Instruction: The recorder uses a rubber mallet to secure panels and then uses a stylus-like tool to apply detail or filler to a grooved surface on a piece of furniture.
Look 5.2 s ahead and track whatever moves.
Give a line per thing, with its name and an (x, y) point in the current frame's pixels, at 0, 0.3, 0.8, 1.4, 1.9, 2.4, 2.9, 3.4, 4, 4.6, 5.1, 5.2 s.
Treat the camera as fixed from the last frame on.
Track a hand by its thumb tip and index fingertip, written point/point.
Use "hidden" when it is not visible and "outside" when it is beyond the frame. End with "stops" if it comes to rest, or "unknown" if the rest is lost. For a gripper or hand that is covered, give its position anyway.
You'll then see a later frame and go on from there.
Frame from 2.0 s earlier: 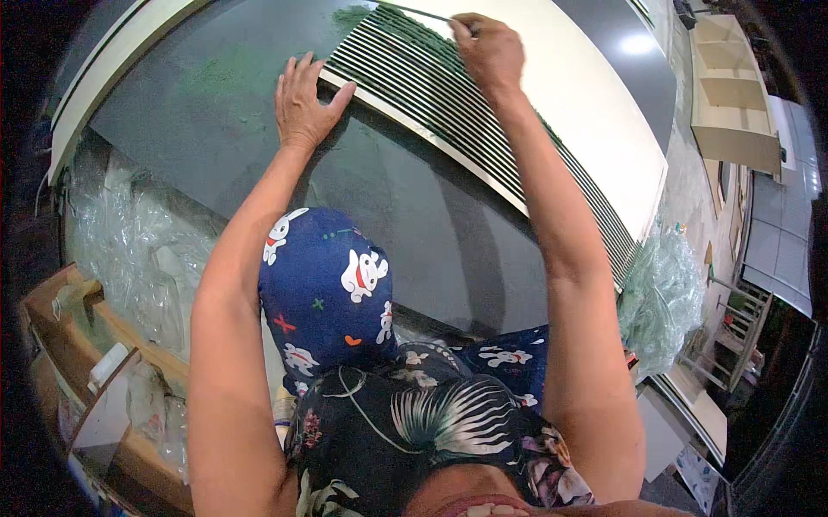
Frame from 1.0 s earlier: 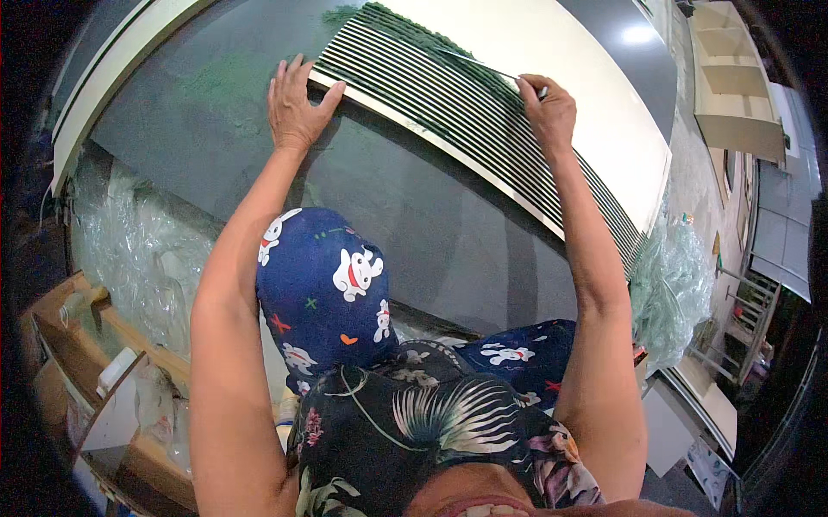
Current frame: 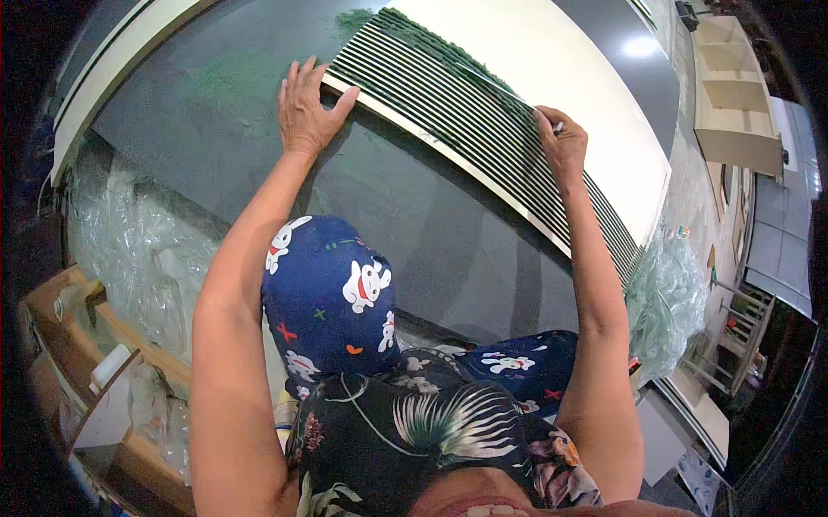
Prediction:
thin metal screwdriver-like tool: (515, 98) (507, 86) (506, 92) (504, 90) (504, 90) (504, 90) (509, 94) (496, 79) (431, 26) (497, 88) (472, 68) (453, 55)
right hand: (533, 112)/(535, 109) (528, 100)/(530, 98) (528, 109)/(530, 105) (529, 107)/(532, 105) (527, 106)/(529, 105) (525, 103)/(526, 103) (525, 106)/(527, 103) (512, 91)/(513, 89) (453, 38)/(457, 36) (517, 103)/(520, 101) (494, 83)/(498, 80) (475, 69)/(479, 65)

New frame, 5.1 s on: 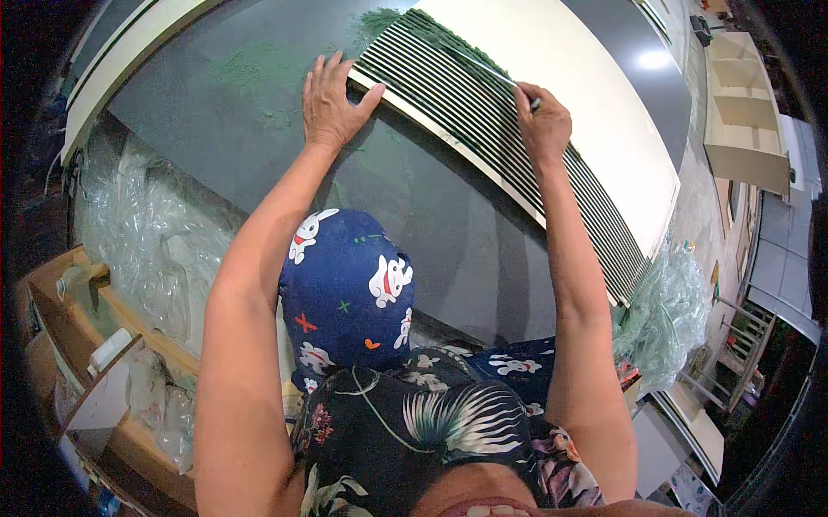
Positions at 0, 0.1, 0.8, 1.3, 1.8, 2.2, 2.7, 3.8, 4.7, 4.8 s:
thin metal screwdriver-like tool: (495, 74) (478, 60) (567, 119) (593, 178) (591, 176) (565, 149) (508, 83) (470, 41) (580, 159) (576, 155)
right hand: (516, 90)/(519, 88) (498, 75)/(502, 72) (581, 129)/(584, 125) (608, 194)/(609, 191) (604, 193)/(604, 190) (580, 165)/(582, 161) (526, 100)/(529, 98) (490, 55)/(494, 54) (593, 174)/(595, 171) (591, 169)/(593, 166)

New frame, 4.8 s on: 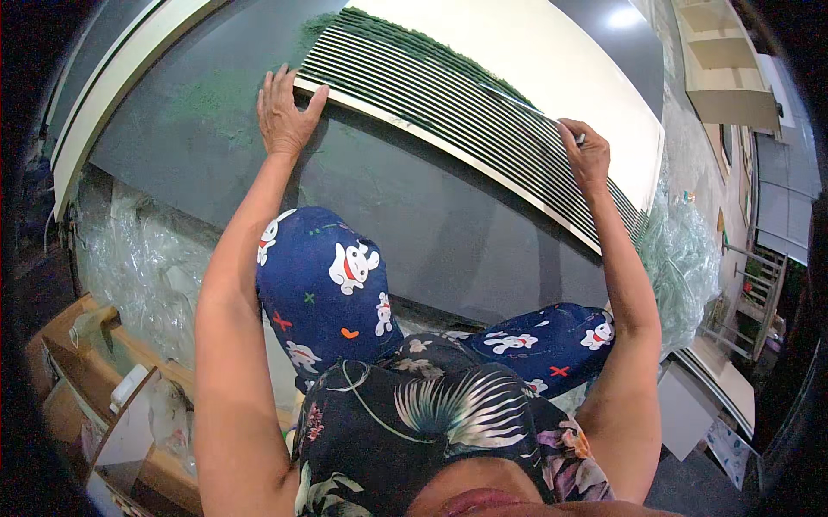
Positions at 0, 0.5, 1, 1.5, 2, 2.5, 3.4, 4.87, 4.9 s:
thin metal screwdriver-like tool: (541, 115) (461, 62) (382, 17) (535, 108) (531, 108) (518, 98) (519, 107) (462, 69) (462, 71)
right hand: (558, 126)/(560, 123) (483, 74)/(487, 72) (406, 23)/(410, 22) (551, 120)/(553, 116) (550, 124)/(551, 120) (540, 113)/(542, 110) (539, 121)/(541, 118) (484, 82)/(486, 79) (486, 83)/(488, 80)

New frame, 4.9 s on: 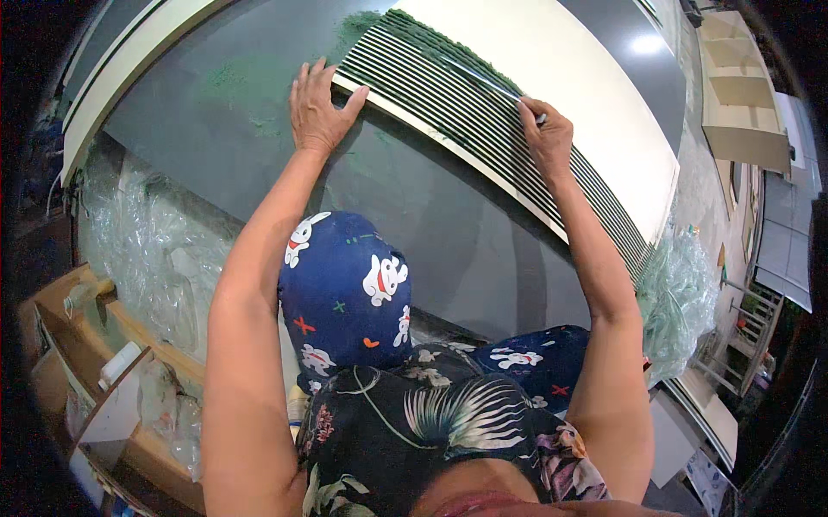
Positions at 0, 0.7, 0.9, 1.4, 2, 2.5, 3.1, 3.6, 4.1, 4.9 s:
thin metal screwdriver-like tool: (501, 90) (492, 81) (496, 80) (433, 35) (487, 74) (467, 60) (488, 71) (447, 46) (503, 71) (543, 123)
right hand: (523, 106)/(525, 103) (510, 96)/(513, 93) (513, 95)/(515, 93) (455, 50)/(458, 50) (508, 90)/(510, 88) (484, 70)/(488, 69) (506, 83)/(508, 81) (467, 57)/(472, 55) (520, 81)/(522, 77) (563, 139)/(563, 135)

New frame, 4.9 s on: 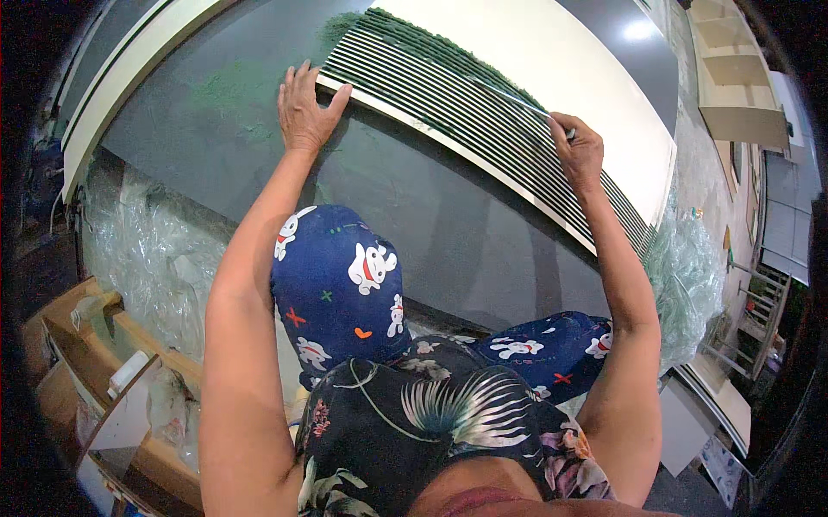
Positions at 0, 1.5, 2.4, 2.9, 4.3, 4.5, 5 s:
thin metal screwdriver-like tool: (529, 107) (520, 102) (398, 35) (537, 100) (512, 97) (511, 101) (460, 72)
right hand: (550, 121)/(550, 118) (540, 116)/(543, 112) (421, 42)/(426, 40) (553, 111)/(554, 107) (530, 109)/(531, 107) (530, 113)/(531, 110) (483, 84)/(486, 82)

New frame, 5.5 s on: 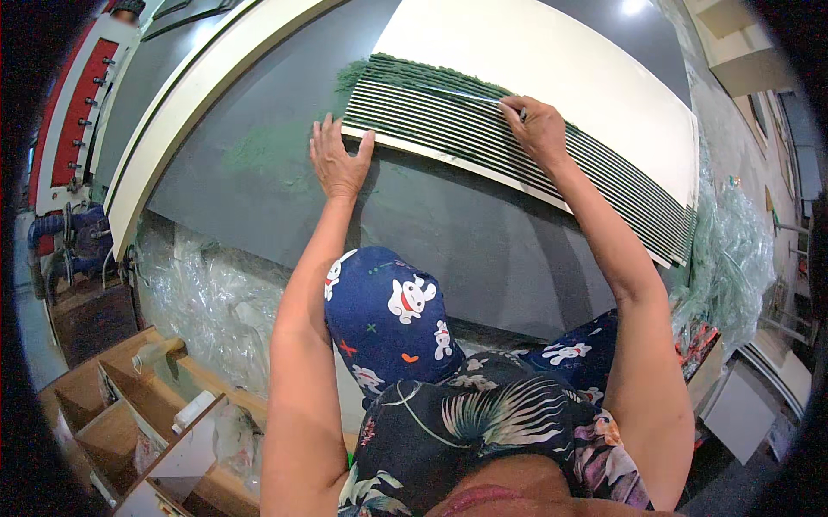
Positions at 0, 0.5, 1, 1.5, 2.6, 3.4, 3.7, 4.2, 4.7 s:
thin metal screwdriver-like tool: (481, 98) (473, 95) (443, 88) (485, 95) (474, 95) (473, 94) (464, 92) (452, 88) (474, 95)
right hand: (497, 105)/(499, 101) (489, 101)/(492, 99) (466, 93)/(468, 91) (504, 102)/(506, 99) (490, 101)/(493, 99) (489, 100)/(492, 98) (485, 99)/(488, 97) (474, 96)/(477, 95) (492, 101)/(494, 97)

